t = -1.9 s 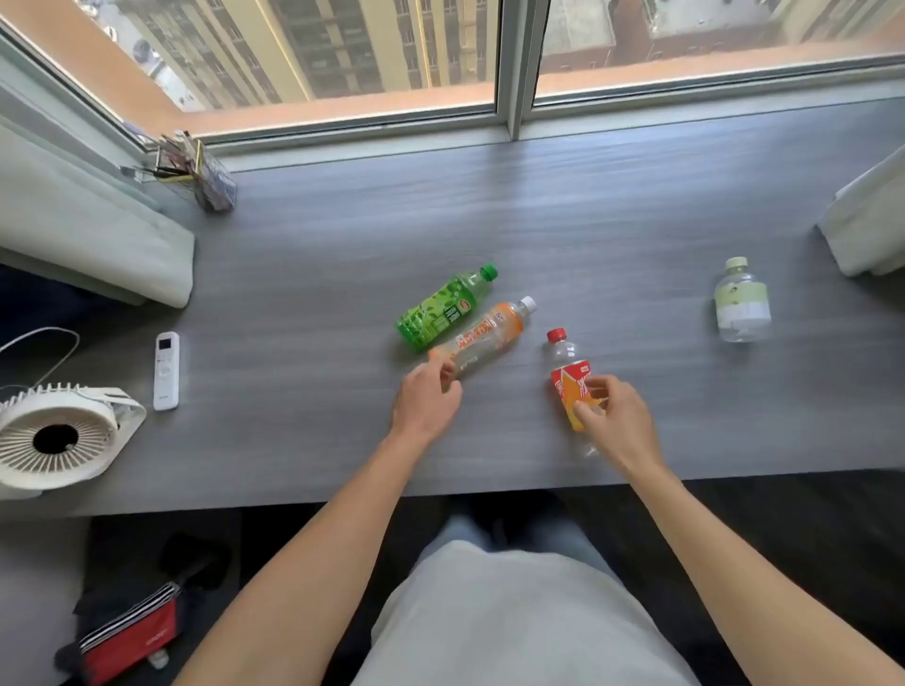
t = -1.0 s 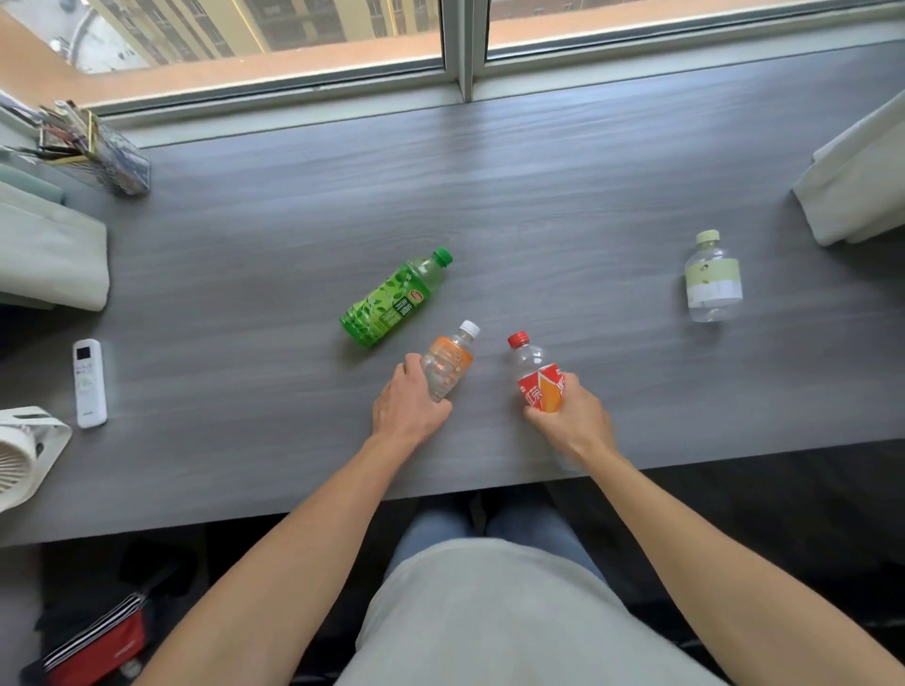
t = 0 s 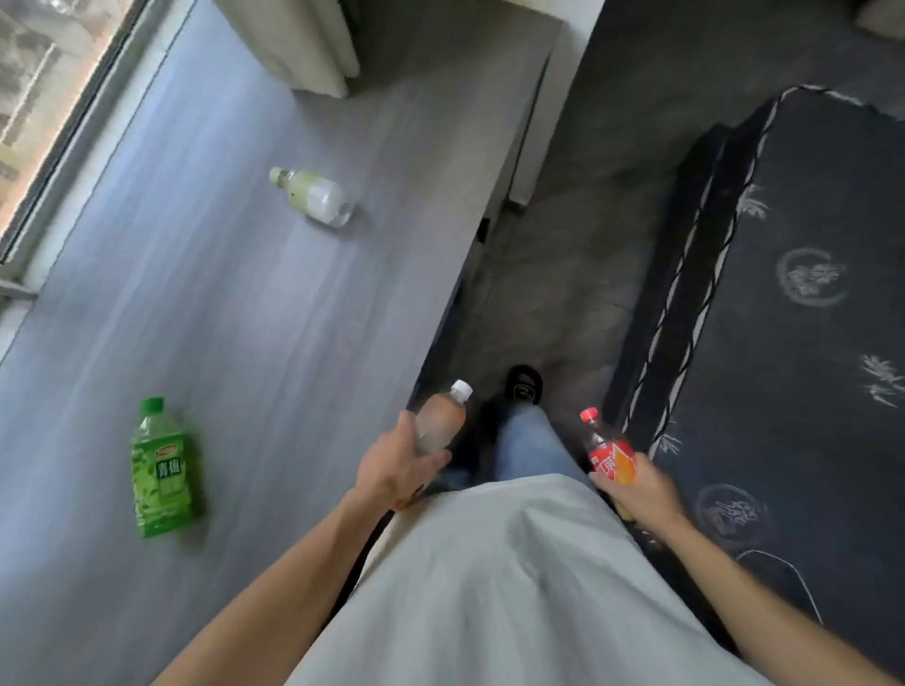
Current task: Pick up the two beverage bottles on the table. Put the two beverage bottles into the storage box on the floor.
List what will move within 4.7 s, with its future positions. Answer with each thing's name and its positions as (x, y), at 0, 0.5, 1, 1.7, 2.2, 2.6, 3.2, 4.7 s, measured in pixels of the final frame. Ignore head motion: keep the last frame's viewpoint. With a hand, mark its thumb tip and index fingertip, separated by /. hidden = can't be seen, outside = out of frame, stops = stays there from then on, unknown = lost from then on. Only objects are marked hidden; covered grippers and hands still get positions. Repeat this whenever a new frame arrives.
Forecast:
clear bottle with orange label and white cap: (430, 438) (552, 306) (562, 212) (725, 9) outside outside outside outside
clear bottle with red-orange label and red cap: (615, 468) (723, 416) (779, 238) (857, 169) outside outside outside outside
left hand: (447, 454)/(417, 436) (568, 326)/(534, 306) (578, 225)/(542, 212) (746, 18)/(702, 17) outside outside outside outside
right hand: (590, 477)/(618, 473) (697, 418)/(710, 424) (764, 219)/(767, 243) (846, 143)/(854, 170) outside outside outside outside

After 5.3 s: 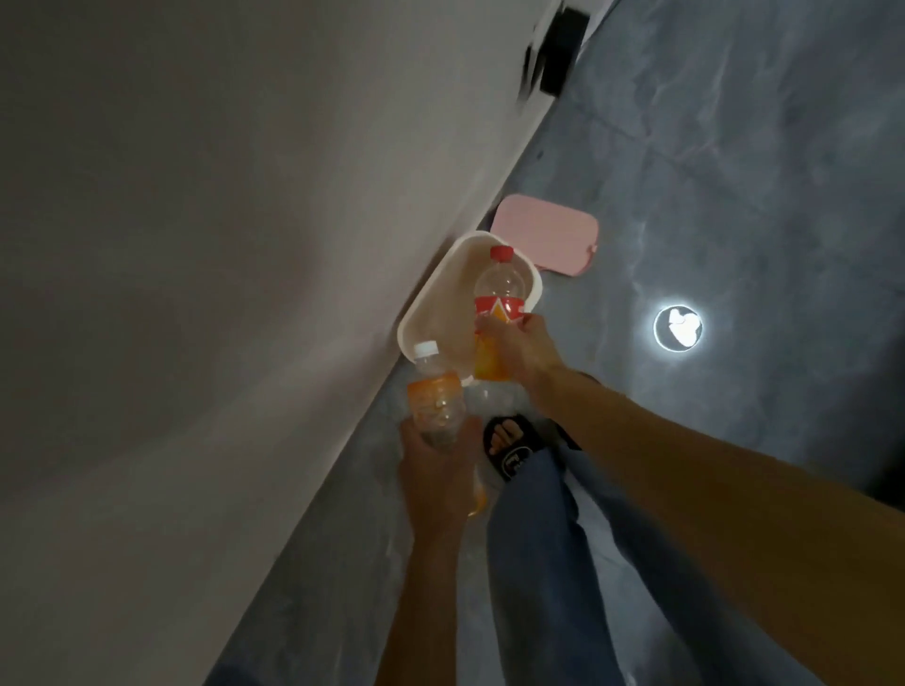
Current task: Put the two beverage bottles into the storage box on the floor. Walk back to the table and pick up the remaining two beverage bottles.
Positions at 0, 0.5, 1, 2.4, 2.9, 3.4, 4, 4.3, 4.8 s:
clear bottle with orange label and white cap: (445, 424) (442, 375) (441, 369) (468, 316) (468, 316) (468, 316) (468, 316) hidden hidden
clear bottle with red-orange label and red cap: (498, 328) (466, 302) (486, 325) (486, 325) (486, 325) (486, 325) (486, 325) hidden hidden
left hand: (475, 413)/(434, 411) (471, 367)/(440, 360) (468, 361)/(437, 359) (471, 376)/(473, 365) outside outside outside unknown
right hand: (477, 320)/(500, 322) (450, 290)/(468, 305) (463, 303)/(461, 290) (543, 383)/(528, 371) (821, 648)/(818, 643) outside outside outside outside

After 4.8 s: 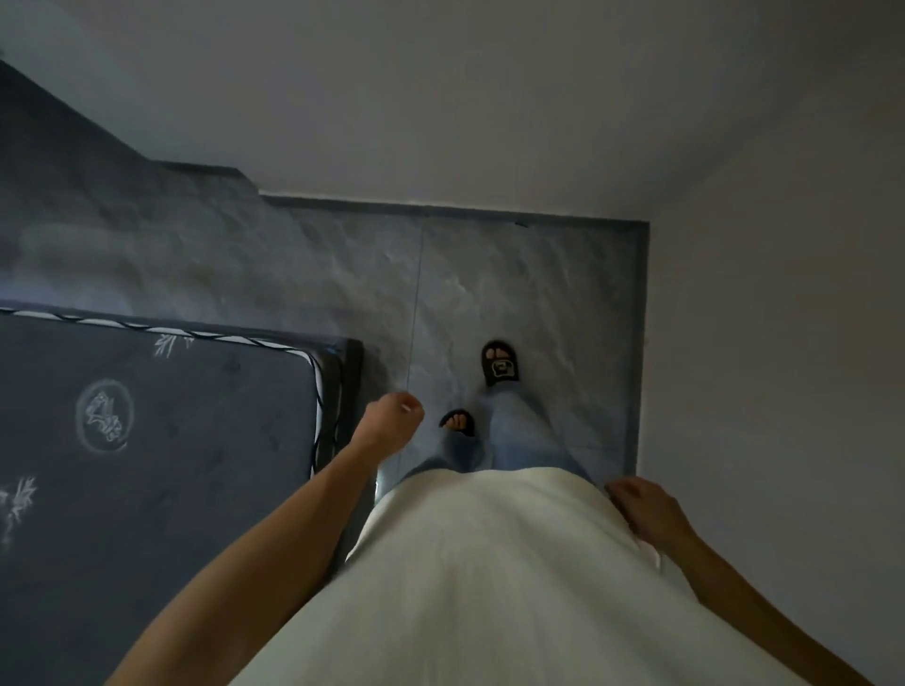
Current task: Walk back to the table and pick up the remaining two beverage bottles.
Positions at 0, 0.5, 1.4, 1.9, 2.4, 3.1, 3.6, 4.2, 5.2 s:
left hand: (417, 412)/(419, 423) (399, 401)/(407, 405) (229, 255)/(241, 256) (168, 260)/(183, 262) (57, 271)/(76, 272) outside outside outside outside
right hand: (614, 491)/(609, 505) (575, 283)/(576, 297) (393, 141)/(403, 151) (188, 76)/(194, 85) (44, 85)/(58, 96) outside outside outside outside

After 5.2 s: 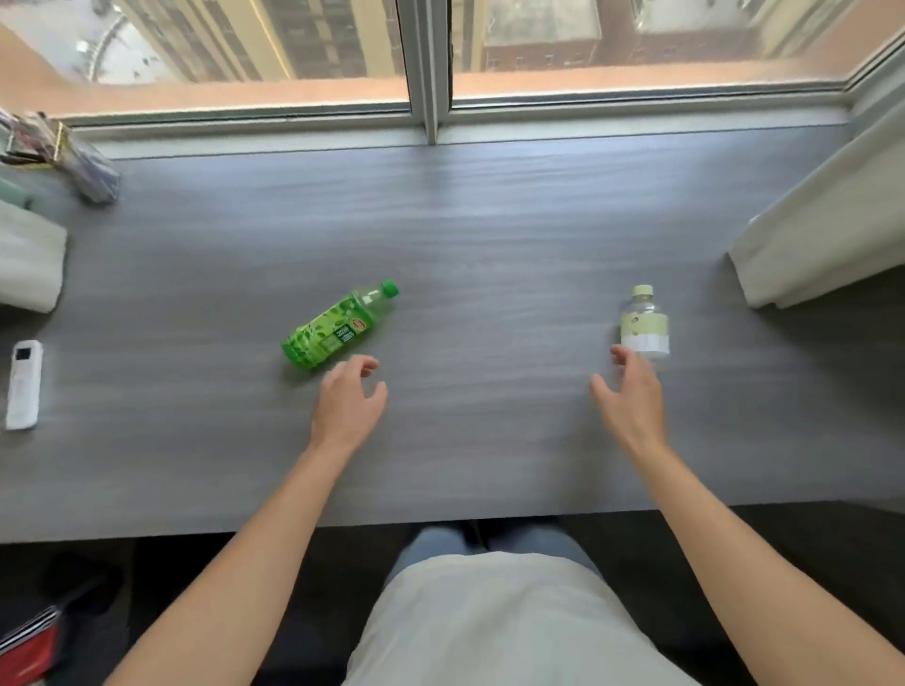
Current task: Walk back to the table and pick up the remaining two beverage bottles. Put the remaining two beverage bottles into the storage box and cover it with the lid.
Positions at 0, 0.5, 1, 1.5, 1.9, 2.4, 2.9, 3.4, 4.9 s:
green bottle with green cap: (337, 327) (338, 321) (354, 332) (404, 412) (408, 495) (484, 516) (639, 572) (669, 563) outside
small clear bottle with pale green label: (645, 327) (661, 305) (658, 303) (614, 387) (612, 487) outside outside outside outside
left hand: (378, 388)/(375, 372) (370, 331)/(343, 290) (384, 339)/(359, 303) (433, 418)/(406, 397) (436, 510)/(414, 482) (502, 551)/(497, 509) (655, 616)/(658, 569) (689, 608)/(686, 553) outside
right hand: (596, 378)/(613, 353) (628, 311)/(676, 292) (632, 308)/(682, 289) (593, 404)/(629, 374) (591, 509)/(628, 471) outside outside outside outside

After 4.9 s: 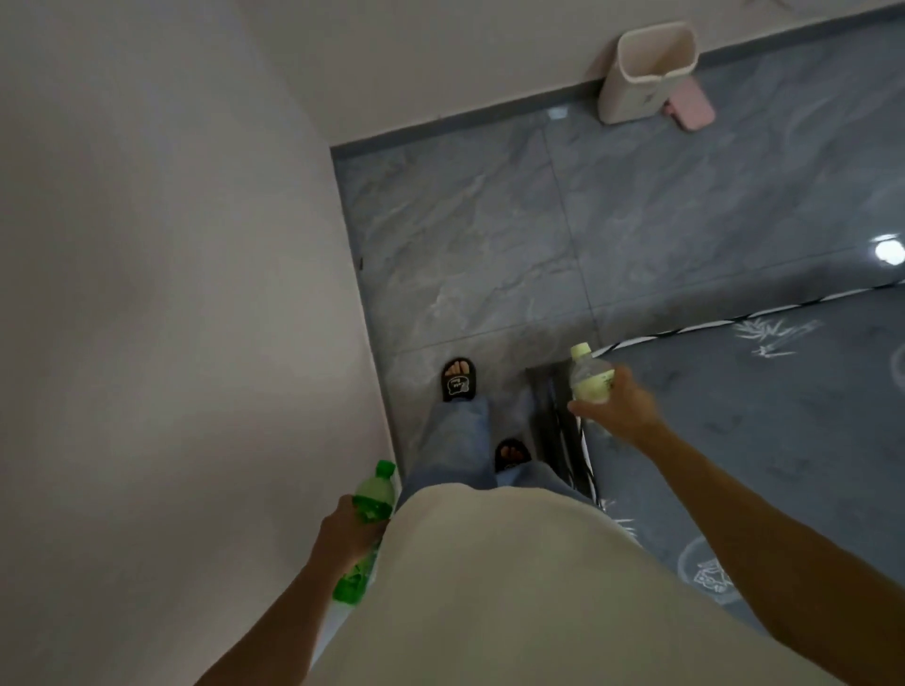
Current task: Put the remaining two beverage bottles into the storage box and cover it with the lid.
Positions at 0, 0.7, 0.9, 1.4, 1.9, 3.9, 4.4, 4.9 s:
green bottle with green cap: (365, 532) (456, 206) (474, 173) (497, 87) outside (654, 40) (679, 25) (657, 55)
small clear bottle with pale green label: (593, 385) (632, 373) (654, 322) (722, 146) (755, 152) hidden (662, 86) (662, 86)
left hand: (393, 519)/(362, 511) (480, 226)/(456, 211) (494, 198)/(482, 190) (513, 110)/(491, 109) outside (654, 60)/(650, 46) (687, 40)/(670, 35) (662, 75)/(659, 52)
right hand: (567, 407)/(605, 380) (606, 357)/(638, 365) (629, 303)/(657, 317) (711, 106)/(748, 118) (749, 95)/(775, 126) unknown

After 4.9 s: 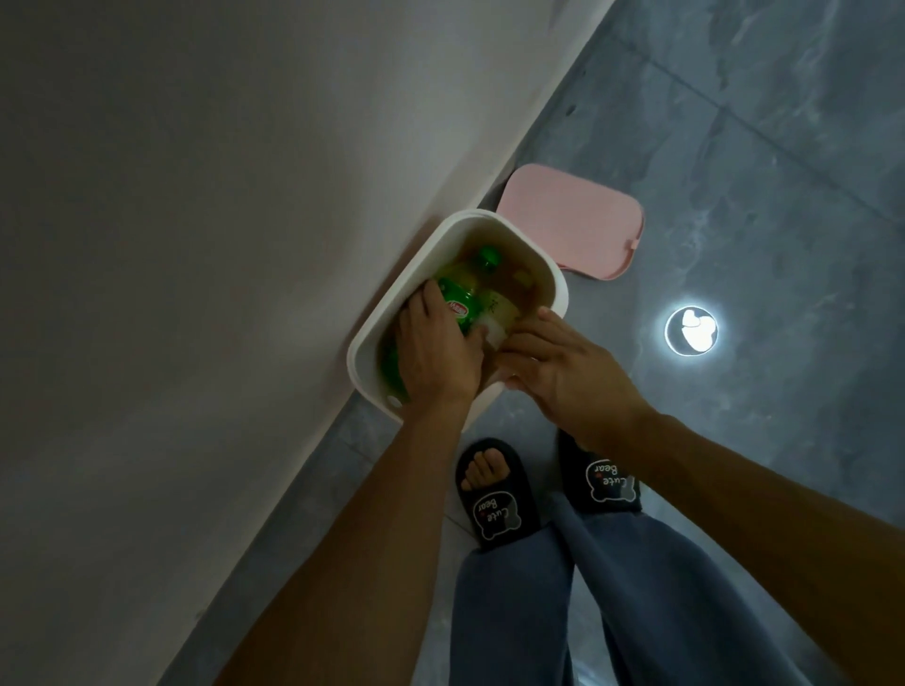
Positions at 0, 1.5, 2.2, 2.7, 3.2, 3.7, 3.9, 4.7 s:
green bottle with green cap: (437, 321) (452, 295) (452, 295) (452, 295) hidden hidden hidden hidden
pink plastic box lid: (571, 221) (611, 245) (539, 282) (476, 352) (439, 319) (443, 325) (447, 328) (450, 332)
left hand: (482, 324)/(430, 277) (601, 310)/(611, 285) (632, 395)/(592, 365) (525, 408)/(507, 385) (491, 369)/(498, 351) (509, 368)/(518, 367) (514, 370)/(524, 372) (525, 399)/(527, 396)
right hand: (509, 379)/(496, 362) (660, 292)/(662, 291) (577, 379)/(493, 318) (521, 375)/(481, 308) (494, 357)/(455, 307) (505, 364)/(468, 310) (507, 366)/(471, 313) (513, 371)/(466, 331)

